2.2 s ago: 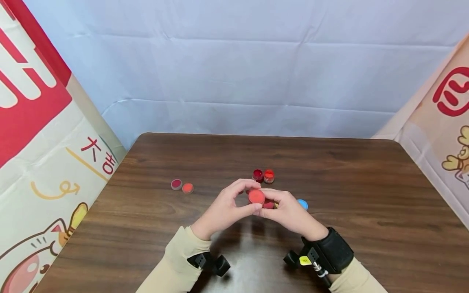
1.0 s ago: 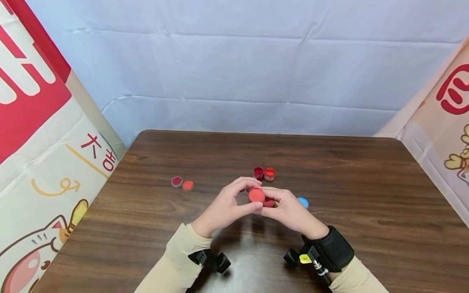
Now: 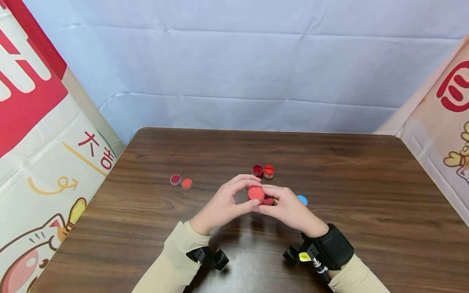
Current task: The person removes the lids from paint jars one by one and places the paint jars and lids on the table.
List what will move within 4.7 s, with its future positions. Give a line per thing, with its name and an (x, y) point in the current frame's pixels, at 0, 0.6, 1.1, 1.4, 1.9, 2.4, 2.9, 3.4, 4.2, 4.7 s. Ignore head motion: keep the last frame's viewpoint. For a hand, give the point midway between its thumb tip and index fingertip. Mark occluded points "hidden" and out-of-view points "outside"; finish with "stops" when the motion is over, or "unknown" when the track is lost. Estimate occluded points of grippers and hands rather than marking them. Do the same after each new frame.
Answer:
orange-red paint jar: (256, 198) (256, 198) (257, 198) (256, 199) (257, 199) (257, 198) (257, 199) (256, 198) (289, 173) (294, 177)
orange-red jar lid: (256, 194) (256, 193) (256, 193) (256, 194) (256, 194) (256, 194) (257, 195) (255, 193) (204, 181) (200, 186)
left hand: (266, 196) (267, 196) (266, 196) (267, 196) (268, 196) (268, 196) (267, 196) (265, 196) (213, 181) (207, 186)
right hand: (257, 202) (257, 203) (257, 205) (256, 201) (258, 205) (257, 202) (257, 203) (255, 201) (289, 175) (295, 180)

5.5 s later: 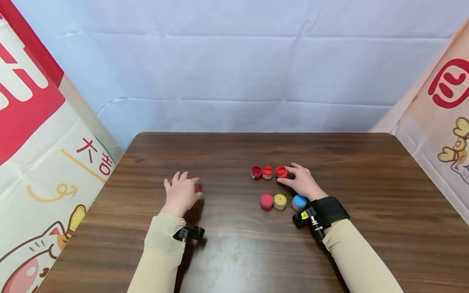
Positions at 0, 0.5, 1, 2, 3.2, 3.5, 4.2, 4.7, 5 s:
rose-red paint jar: (267, 204) (267, 204) (261, 201) (262, 202) (264, 193) (264, 196) stops
rose-red jar lid: (267, 199) (267, 199) (261, 197) (261, 196) (264, 188) (264, 191) stops
left hand: (209, 186) (273, 201) (268, 199) (270, 198) (274, 192) (277, 191) (277, 196) (275, 193) (274, 198)
right hand: (288, 173) (290, 173) (285, 172) (260, 207) (262, 195) (263, 199) (265, 203) stops

